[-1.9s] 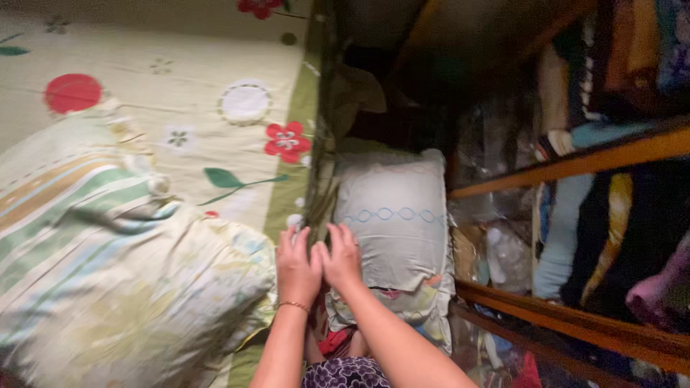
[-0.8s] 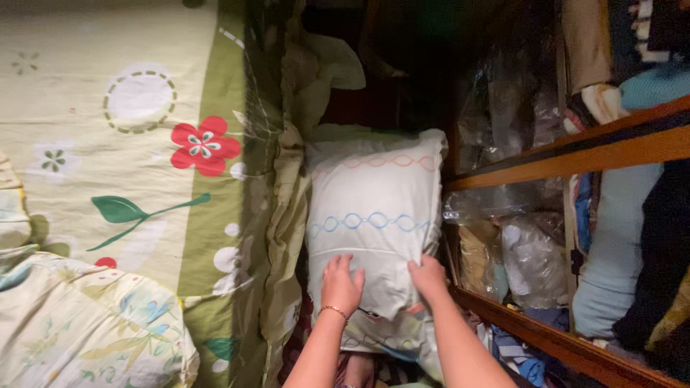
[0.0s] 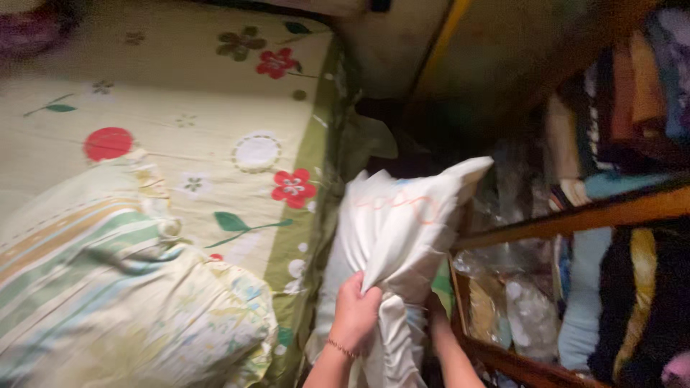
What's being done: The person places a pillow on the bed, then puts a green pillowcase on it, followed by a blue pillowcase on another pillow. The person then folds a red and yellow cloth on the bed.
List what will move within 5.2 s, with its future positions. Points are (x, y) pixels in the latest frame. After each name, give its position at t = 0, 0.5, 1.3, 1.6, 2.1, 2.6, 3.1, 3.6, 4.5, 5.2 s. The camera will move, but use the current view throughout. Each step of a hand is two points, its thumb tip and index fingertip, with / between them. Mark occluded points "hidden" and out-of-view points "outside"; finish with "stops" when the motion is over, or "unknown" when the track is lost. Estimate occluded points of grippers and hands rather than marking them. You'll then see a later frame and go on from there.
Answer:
white ruffled pillow with blue and peach pattern: (390, 275) (212, 261) (29, 365) (94, 320) stops
green and yellow striped pillow: (442, 286) (442, 286) (442, 286) (442, 286) (442, 286) (442, 286) (395, 274) (413, 245) outside outside
left hand: (376, 287)/(382, 274) (79, 313)/(87, 264) outside (168, 318)/(144, 296) (354, 308)/(350, 295) (348, 314)/(348, 306) (322, 362)/(318, 365) (374, 283)/(373, 281) outside outside
right hand: (437, 282)/(423, 278) (290, 260)/(272, 255) (115, 329)/(134, 279) (193, 297)/(198, 281) (364, 304)/(367, 303) (373, 341)/(365, 324) (386, 308)/(387, 301) (471, 240)/(462, 236) unknown

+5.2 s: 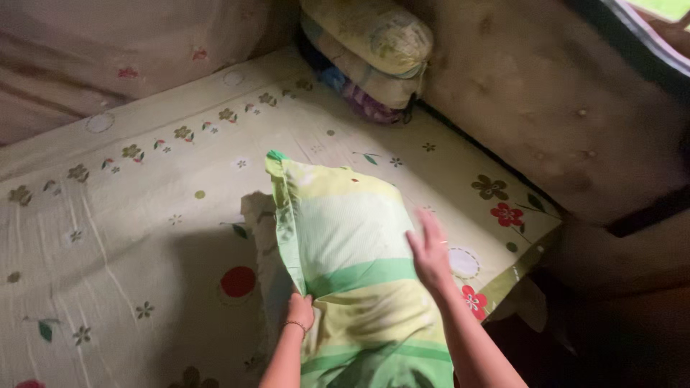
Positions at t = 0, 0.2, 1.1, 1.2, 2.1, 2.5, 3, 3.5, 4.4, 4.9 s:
green and yellow striped pillow: (361, 275) (353, 271) (391, 228) (387, 208) (400, 285) (384, 294) (379, 293) (361, 298) (362, 281) (340, 285)
left hand: (310, 294)/(304, 298) (306, 297)/(302, 303) (352, 309)/(354, 300) (369, 305)/(355, 287) (344, 257)/(332, 239) (317, 286)/(307, 260) (321, 278)/(303, 255) (292, 258)/(285, 255) (305, 282)/(277, 278) (301, 288)/(275, 289)
right hand: (410, 235)/(419, 213) (387, 276)/(395, 253) (436, 146)/(426, 147) (424, 143)/(415, 144) (408, 306)/(388, 282) (337, 329)/(326, 279) (423, 307)/(415, 239) (426, 300)/(436, 285) (441, 296)/(449, 290) (352, 298)/(356, 263)

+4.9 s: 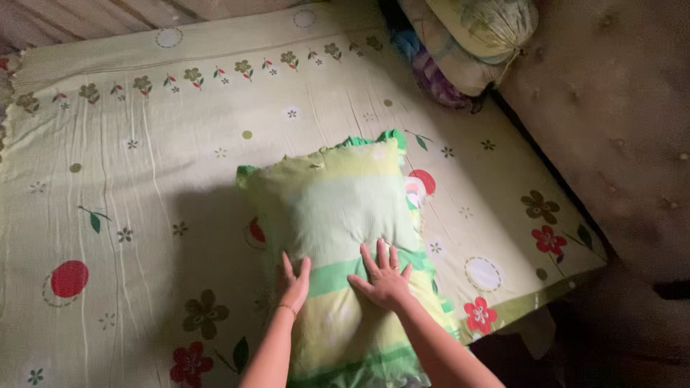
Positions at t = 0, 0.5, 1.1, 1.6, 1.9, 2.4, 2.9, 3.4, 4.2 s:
green and yellow striped pillow: (345, 264) (356, 265) (354, 187) (361, 204) (360, 244) (359, 187) (356, 212) (362, 275) (354, 296)
left hand: (307, 257)/(282, 250) (335, 252)/(340, 248) (295, 203)/(285, 189) (303, 221)/(299, 212) (307, 256)/(280, 252) (297, 245)/(299, 245) (323, 211)/(321, 204) (345, 274)/(340, 267) (310, 296)/(285, 269)
right hand: (352, 281)/(365, 248) (398, 243)/(383, 246) (441, 195)/(425, 190) (352, 151)/(370, 64) (339, 244)/(344, 194) (418, 137)/(418, 111) (498, 193)/(488, 176) (484, 205)/(511, 163) (362, 326)/(343, 276)

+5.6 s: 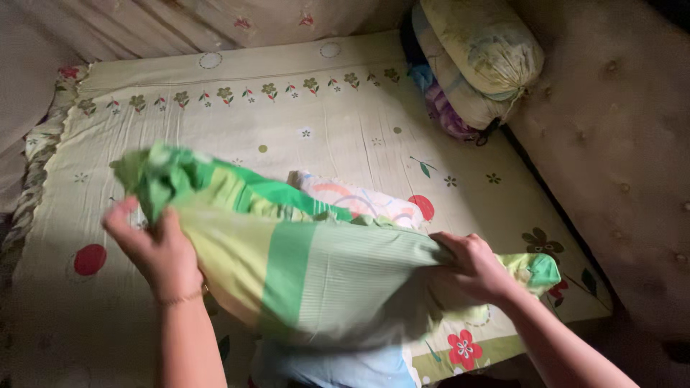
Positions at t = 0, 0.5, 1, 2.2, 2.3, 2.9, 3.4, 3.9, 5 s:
white ruffled pillow with blue and peach pattern: (340, 361) (340, 361) (340, 361) (340, 361) (340, 361) (340, 361) (340, 361) (346, 257) (358, 235)
green and yellow striped pillow: (329, 264) (343, 280) (339, 269) (525, 217) (526, 207) (500, 212) stops
left hand: (169, 215)/(141, 205) (321, 218)/(309, 200) (334, 248)/(317, 227) (464, 194)/(431, 201) (477, 185)/(450, 188) (465, 233)/(437, 237) (478, 236)/(451, 233) (439, 221)/(427, 212) (353, 195)/(339, 183)
right hand: (436, 272)/(428, 242) (409, 260)/(416, 234) (347, 276)/(351, 247) (546, 210)/(533, 223) (552, 206)/(541, 219) (540, 232)/(546, 240) (538, 214)/(548, 210) (489, 227)/(498, 208) (412, 240)/(405, 248)

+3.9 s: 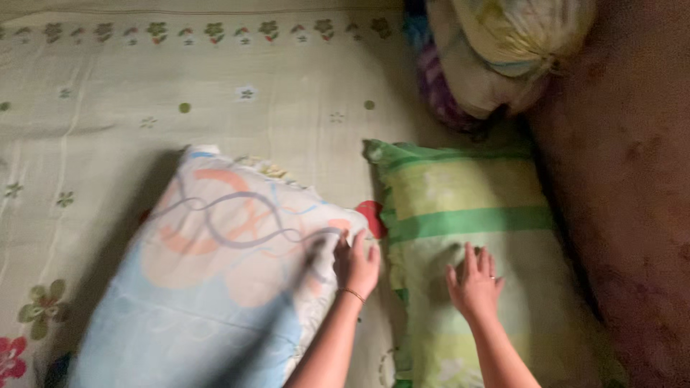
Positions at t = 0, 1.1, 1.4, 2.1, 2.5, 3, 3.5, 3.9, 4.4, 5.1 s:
white ruffled pillow with blue and peach pattern: (216, 286) outside outside (105, 261) (133, 263) (133, 259) (85, 306) (108, 291) (177, 267) (70, 233)
left hand: (374, 248)/(362, 231) (130, 223)/(126, 194) (156, 250)/(139, 196) (205, 285)/(192, 246) (208, 297)/(199, 269) (137, 270)/(94, 240) (87, 324)/(96, 313) (41, 212)/(40, 203) (177, 374)/(193, 312) (55, 220)/(74, 184)
right hand: (448, 268)/(469, 241) (289, 290)/(298, 288) (287, 289)/(298, 287) (264, 246)/(283, 204) (207, 259)/(203, 206) (264, 221)/(277, 180) (312, 238)/(319, 226) (307, 181)/(314, 161) (323, 330)/(303, 280) (293, 184)/(288, 152)

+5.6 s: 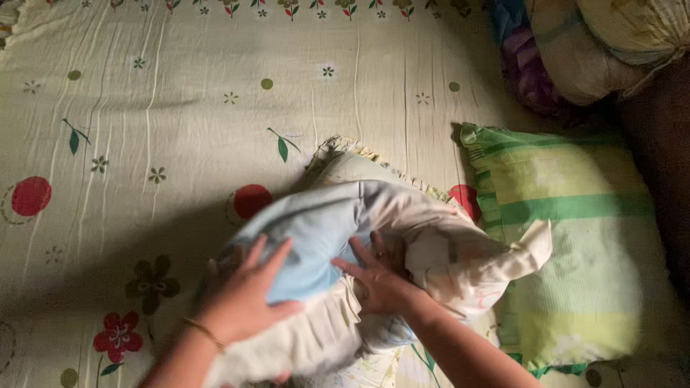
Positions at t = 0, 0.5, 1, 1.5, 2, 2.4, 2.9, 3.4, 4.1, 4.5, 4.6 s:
white ruffled pillow with blue and peach pattern: (356, 269) (353, 275) (359, 253) (344, 281) (354, 296) (350, 296) (351, 229) (348, 247) (342, 247) (357, 246) (356, 248)
left hand: (295, 310)/(286, 240) (305, 320)/(302, 253) (243, 237)/(255, 213) (283, 385)/(291, 342) (260, 284)/(237, 257) (228, 276)/(231, 285) (247, 301)/(239, 261) (202, 264)/(200, 249) (340, 263)/(314, 221) (347, 255)/(324, 217) (344, 257)/(322, 221)
right hand: (354, 301)/(330, 256) (417, 297)/(425, 230) (457, 220)/(473, 202) (447, 366)/(447, 322) (338, 287)/(346, 237) (472, 231)/(459, 232) (511, 234)/(482, 218) (482, 212)/(537, 166) (377, 246)/(374, 199) (432, 274)/(439, 216) (432, 275)/(438, 218)

